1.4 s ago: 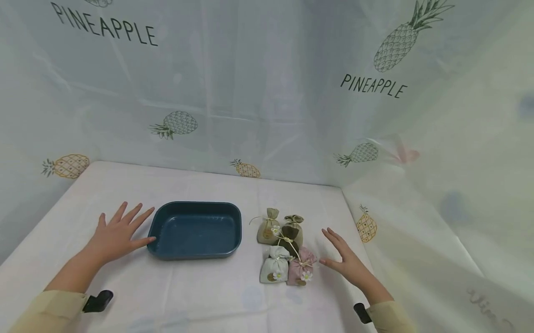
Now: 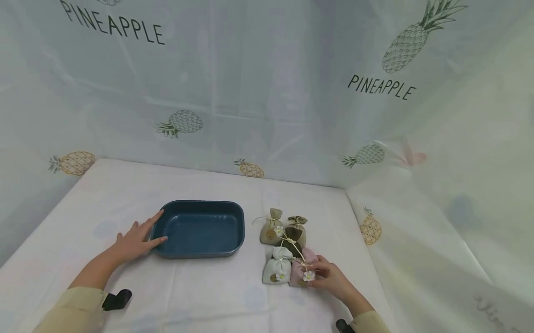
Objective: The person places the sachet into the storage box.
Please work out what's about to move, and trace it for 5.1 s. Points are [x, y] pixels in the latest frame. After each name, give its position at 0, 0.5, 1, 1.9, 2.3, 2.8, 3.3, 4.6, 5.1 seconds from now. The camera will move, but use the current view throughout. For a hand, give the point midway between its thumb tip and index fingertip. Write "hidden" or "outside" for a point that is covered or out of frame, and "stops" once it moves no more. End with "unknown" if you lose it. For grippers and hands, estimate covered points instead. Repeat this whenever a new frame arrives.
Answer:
pink sachet: [303, 271] [305, 273] [289, 259] [223, 238] [209, 224] [195, 216] [185, 213] [179, 216] [180, 217]
right hand: [307, 282] [312, 281] [296, 267] [226, 243] [211, 229] [195, 218] [184, 216] [179, 220] [184, 219]

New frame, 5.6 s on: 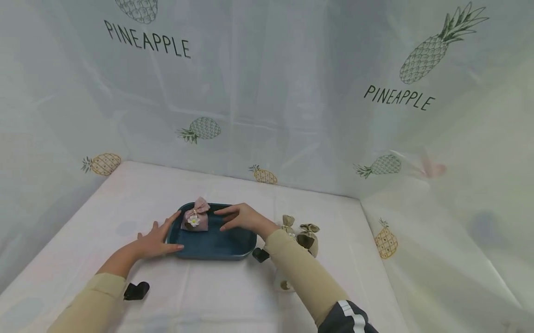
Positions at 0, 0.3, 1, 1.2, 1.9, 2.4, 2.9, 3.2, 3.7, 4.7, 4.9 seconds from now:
white sachet: [285, 282] [285, 282] [285, 282] [285, 282] [285, 282] [292, 275] [290, 277] [290, 278] [290, 279] [270, 255] [262, 246]
right hand: [216, 224] [232, 231] [272, 245] [281, 252] [293, 272] [291, 284] [290, 290] [290, 290] [289, 290] [271, 261] [265, 250]

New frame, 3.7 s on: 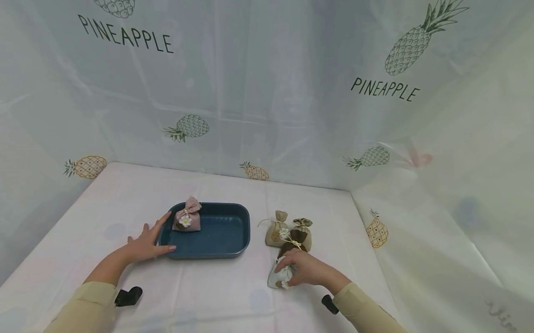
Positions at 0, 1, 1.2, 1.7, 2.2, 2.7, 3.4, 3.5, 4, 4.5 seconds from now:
white sachet: [281, 275] [263, 253] [256, 244] [238, 224] [230, 220] stops
right hand: [283, 285] [264, 258] [257, 247] [239, 227] [230, 223] [232, 222] [229, 224] [229, 223] [238, 221] [262, 226]

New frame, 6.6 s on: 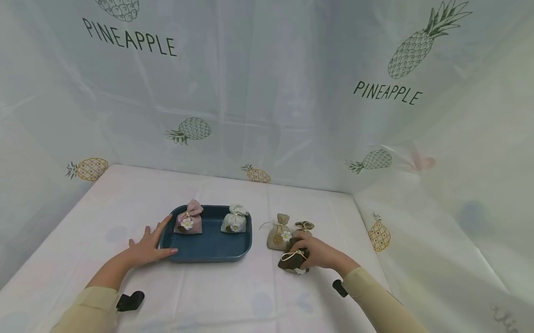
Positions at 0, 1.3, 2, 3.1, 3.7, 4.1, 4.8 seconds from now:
dark brown sachet: [295, 259] [264, 240] [228, 229] [209, 232] stops
right hand: [298, 267] [268, 246] [230, 233] [208, 235] [208, 235] [208, 233] [224, 225]

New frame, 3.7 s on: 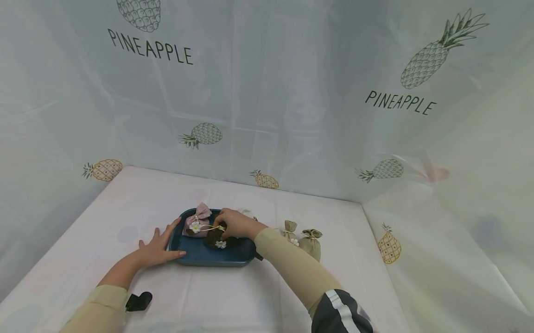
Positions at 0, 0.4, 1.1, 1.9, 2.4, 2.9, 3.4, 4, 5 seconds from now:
tan sachet with white flower: [290, 234] [290, 234] [290, 234] [290, 234] [290, 234] [292, 246] [291, 245] [290, 247] [281, 237]
right hand: [216, 239] [216, 236] [232, 229] [265, 230] [283, 236] [289, 243] [288, 245] [287, 247] [281, 232]

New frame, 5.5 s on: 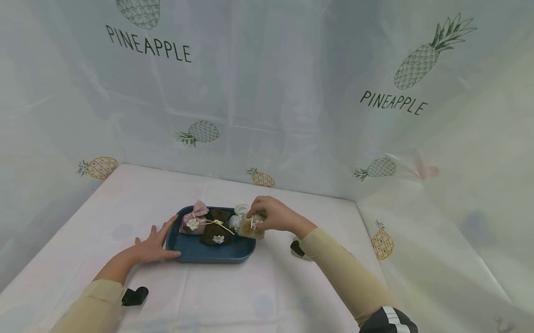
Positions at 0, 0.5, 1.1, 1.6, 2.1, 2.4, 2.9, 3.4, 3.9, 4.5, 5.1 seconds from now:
tan sachet with white flower: [252, 226] [218, 231] [194, 235] [189, 239] [187, 243] [188, 245] [188, 245] [187, 246] [188, 245] stops
right hand: [252, 226] [216, 230] [190, 236] [184, 242] [181, 247] [181, 248] [184, 250] [182, 251] [186, 251] [207, 239] [254, 233]

